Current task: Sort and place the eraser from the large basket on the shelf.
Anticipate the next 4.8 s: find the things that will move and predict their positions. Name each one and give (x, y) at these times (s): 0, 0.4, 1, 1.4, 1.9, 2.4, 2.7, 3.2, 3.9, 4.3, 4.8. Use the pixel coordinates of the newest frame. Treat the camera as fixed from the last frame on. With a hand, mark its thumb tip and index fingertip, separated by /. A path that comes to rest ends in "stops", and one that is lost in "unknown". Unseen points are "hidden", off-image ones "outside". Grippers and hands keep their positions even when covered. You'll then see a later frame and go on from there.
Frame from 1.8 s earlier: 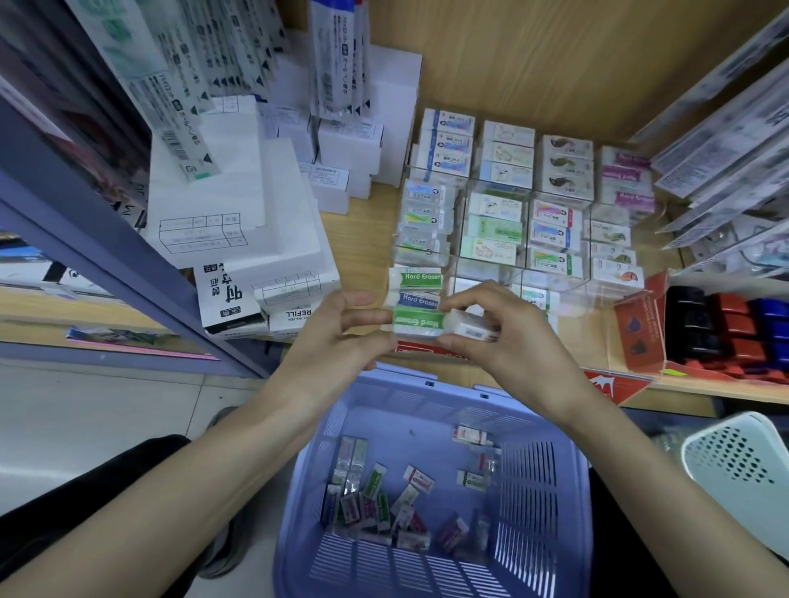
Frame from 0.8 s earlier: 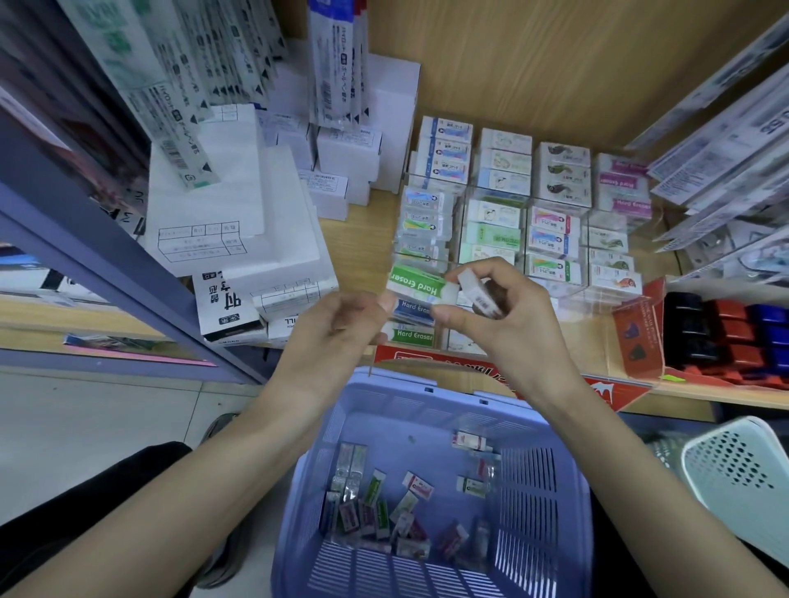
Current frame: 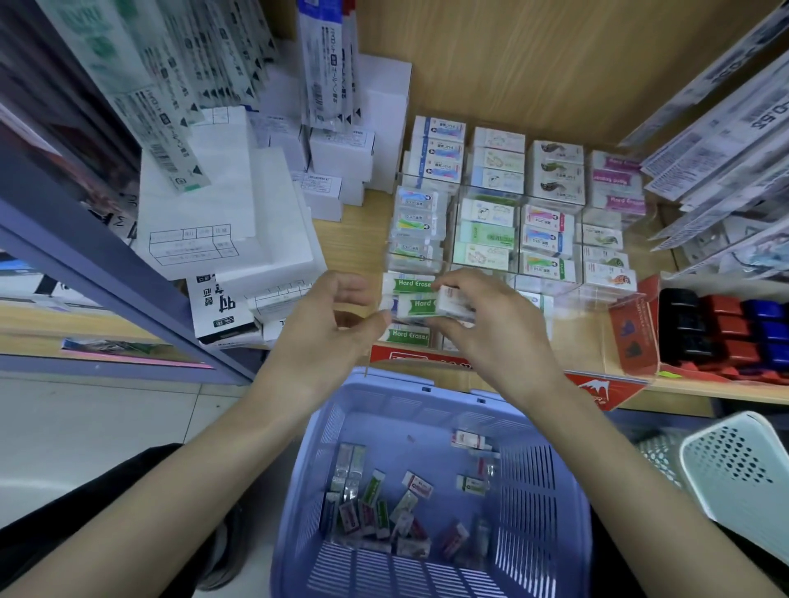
white eraser with dark picture: (456, 302) (423, 300) (447, 315) (610, 220) (602, 253) stops
white eraser with brown picture: hidden hidden hidden hidden hidden hidden hidden hidden hidden (401, 515) (426, 492)
white eraser with orange picture: hidden hidden hidden hidden hidden hidden hidden hidden hidden (412, 542) (441, 520)
left hand: (391, 304)/(375, 279) (375, 315)/(371, 294) (426, 308)/(430, 309) (483, 310)/(467, 281) (443, 365)/(387, 281) (445, 368)/(405, 304) (403, 505)/(406, 461) (378, 498)/(367, 450) (377, 515)/(378, 484) (379, 497)/(375, 481) (402, 474)/(393, 473)
right hand: (425, 316)/(434, 284) (405, 313)/(421, 282) (452, 346)/(456, 299) (622, 243)/(631, 211) (654, 260)/(615, 239) (539, 485)/(515, 470) (457, 547)/(458, 509) (391, 546)/(397, 492) (389, 547)/(392, 520) (406, 521)/(402, 505) (436, 501)/(432, 486)

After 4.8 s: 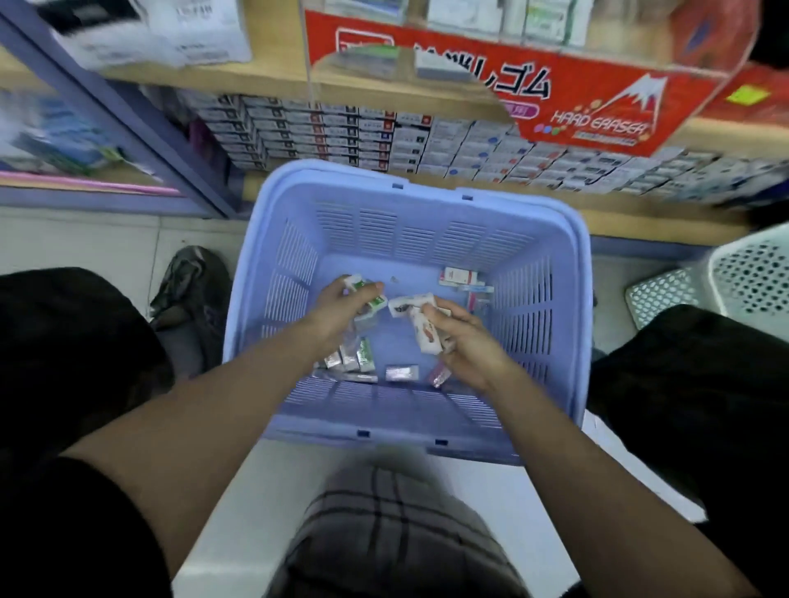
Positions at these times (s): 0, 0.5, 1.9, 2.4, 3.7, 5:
green Hard Eraser: (366, 293) (364, 313) outside outside outside outside
white eraser with brown picture: (411, 303) (414, 284) outside outside outside outside
white eraser with orange picture: (427, 330) (446, 335) (578, 36) (688, 39) outside outside
green eraser in clear case: hidden (350, 349) (340, 3) outside outside outside
purple eraser in clear case: hidden hidden (296, 53) outside outside outside
left hand: (384, 286)/(375, 288) (392, 302)/(398, 298) outside outside outside outside
right hand: (422, 309)/(418, 299) (431, 306)/(427, 300) outside outside outside outside

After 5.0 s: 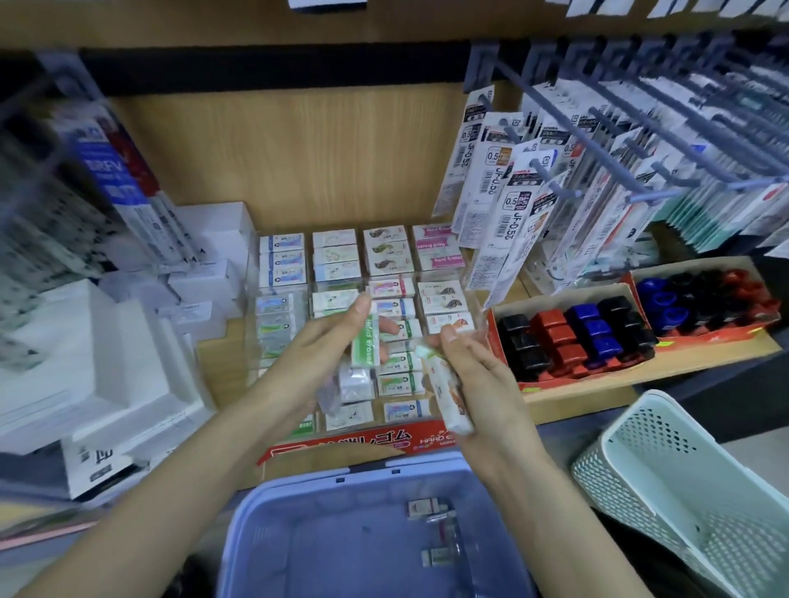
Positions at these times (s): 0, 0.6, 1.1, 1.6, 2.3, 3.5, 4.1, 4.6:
green Hard Eraser: (365, 335) (327, 407) (315, 386) (269, 391) (288, 398) stops
white eraser with orange picture: (449, 395) (409, 429) (372, 418) (349, 404) (362, 442) (330, 372) (393, 375) (442, 276)
pale green eraser: (425, 353) (347, 412) (322, 401) (299, 392) (325, 404) (346, 399) (417, 386) (485, 294)
green eraser in clear case: (355, 385) (271, 455) (184, 467) (217, 448) (202, 452) (285, 456) (334, 372) (417, 304)
purple eraser in clear case: (329, 396) hidden hidden (185, 475) (170, 487) hidden hidden hidden
left hand: (375, 296)/(404, 333) (319, 378)/(337, 418) (242, 396)/(243, 411) (247, 390)/(256, 397) (226, 395)/(232, 408) (324, 389)/(328, 408) (406, 343)/(402, 351) (431, 260)/(429, 273)
right hand: (438, 332)/(420, 348) (337, 396)/(334, 399) (328, 381)/(326, 390) (286, 374)/(284, 364) (299, 418)/(295, 377) (332, 391)/(337, 394) (395, 375)/(404, 377) (501, 271)/(474, 280)

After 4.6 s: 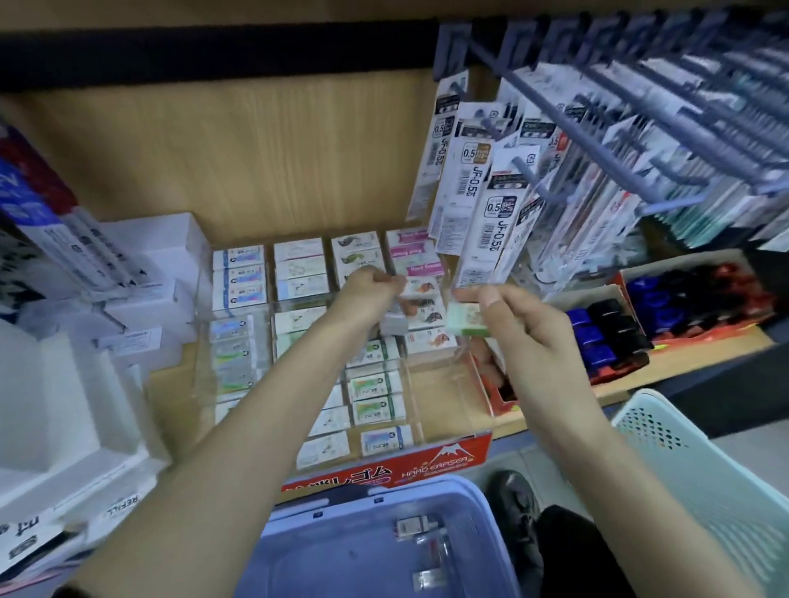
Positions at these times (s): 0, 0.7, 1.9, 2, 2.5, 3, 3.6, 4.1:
pale green eraser: (466, 318) (388, 375) (392, 387) (362, 404) (333, 496) (331, 422) (337, 449) (337, 449)
white and pink eraser: (496, 355) (418, 412) (399, 417) (398, 418) (371, 469) (332, 442) (286, 410) (283, 429)
green eraser in clear case: (393, 321) (291, 470) (218, 532) (246, 540) (271, 574) (217, 523) (211, 538) (220, 515)
purple eraser in clear case: hidden hidden (192, 582) (210, 583) hidden hidden (177, 573) (199, 564)
left hand: (406, 271)/(405, 285) (356, 401)/(354, 368) (253, 460)/(266, 469) (285, 451)/(295, 472) (321, 481)/(331, 502) (243, 440)/(253, 448) (264, 435)/(262, 490) (267, 471)/(285, 467)
right hand: (483, 288)/(452, 300) (387, 369)/(386, 346) (391, 406)/(385, 374) (361, 435)/(359, 398) (320, 502)/(302, 447) (316, 440)/(335, 407) (272, 449)/(267, 390) (304, 427)/(264, 390)

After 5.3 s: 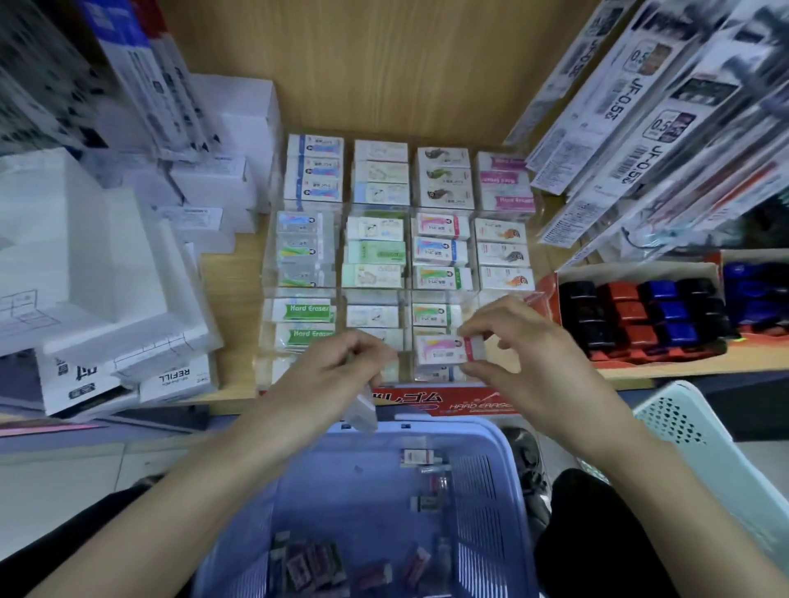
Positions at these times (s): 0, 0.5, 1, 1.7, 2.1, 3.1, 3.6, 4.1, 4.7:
white and pink eraser: (449, 349) (439, 363) (429, 370) (429, 370) (429, 370) (429, 370) (429, 370) (429, 370) hidden
green eraser in clear case: (361, 411) (356, 384) (365, 377) (359, 351) (364, 319) (367, 241) (325, 258) (299, 266) (299, 266)
purple eraser in clear case: hidden (315, 415) (315, 397) (314, 369) (320, 337) (312, 272) (292, 252) stops
left hand: (385, 340)/(397, 362) (350, 343)/(379, 341) (355, 338)/(381, 331) (321, 310)/(325, 286) (351, 377)/(326, 324) (307, 264)/(305, 253) (276, 254)/(269, 234) (296, 332)/(300, 303) (336, 546)/(330, 506)
right hand: (459, 367)/(456, 338) (454, 378)/(457, 363) (413, 326)/(402, 355) (354, 374)/(355, 364) (354, 342)/(350, 331) (373, 246)/(378, 234) (339, 249)/(341, 234) (366, 273)/(360, 263) (428, 512)/(424, 469)

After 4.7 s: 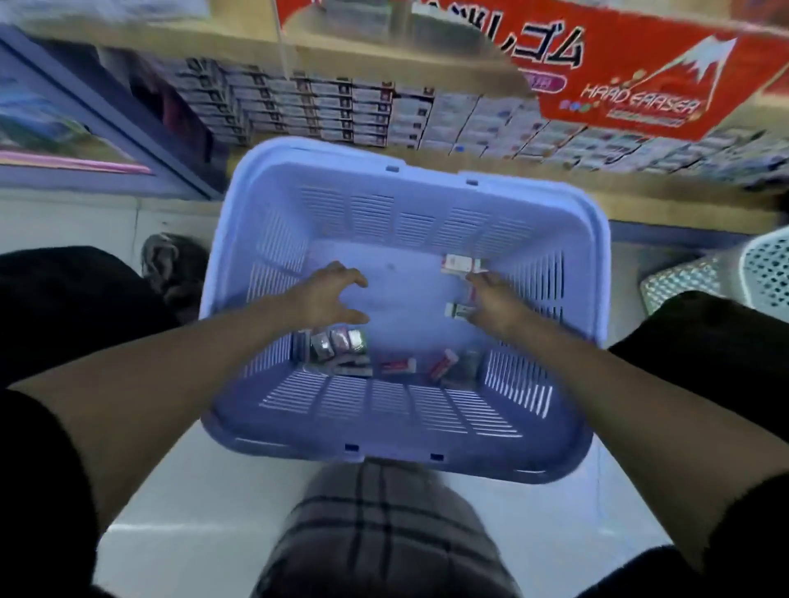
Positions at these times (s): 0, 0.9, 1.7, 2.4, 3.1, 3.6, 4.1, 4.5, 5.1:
pink Hard Eraser: hidden (431, 278) (402, 296) (450, 271) (572, 29) outside outside outside outside
white-pink and blue eraser pair: (461, 264) (431, 294) (411, 303) (419, 301) (370, 120) (384, 13) outside outside outside
small green and white eraser: (459, 311) (428, 311) (408, 314) (406, 302) (405, 290) stops
left hand: (365, 323)/(361, 290) (329, 365)/(331, 330) (374, 329)/(355, 319) (411, 288)/(415, 285) (340, 84)/(345, 96) outside outside outside outside
right hand: (466, 316)/(468, 277) (421, 323)/(444, 274) (414, 343)/(419, 311) (409, 315)/(424, 288) (537, 104)/outside outside outside outside outside

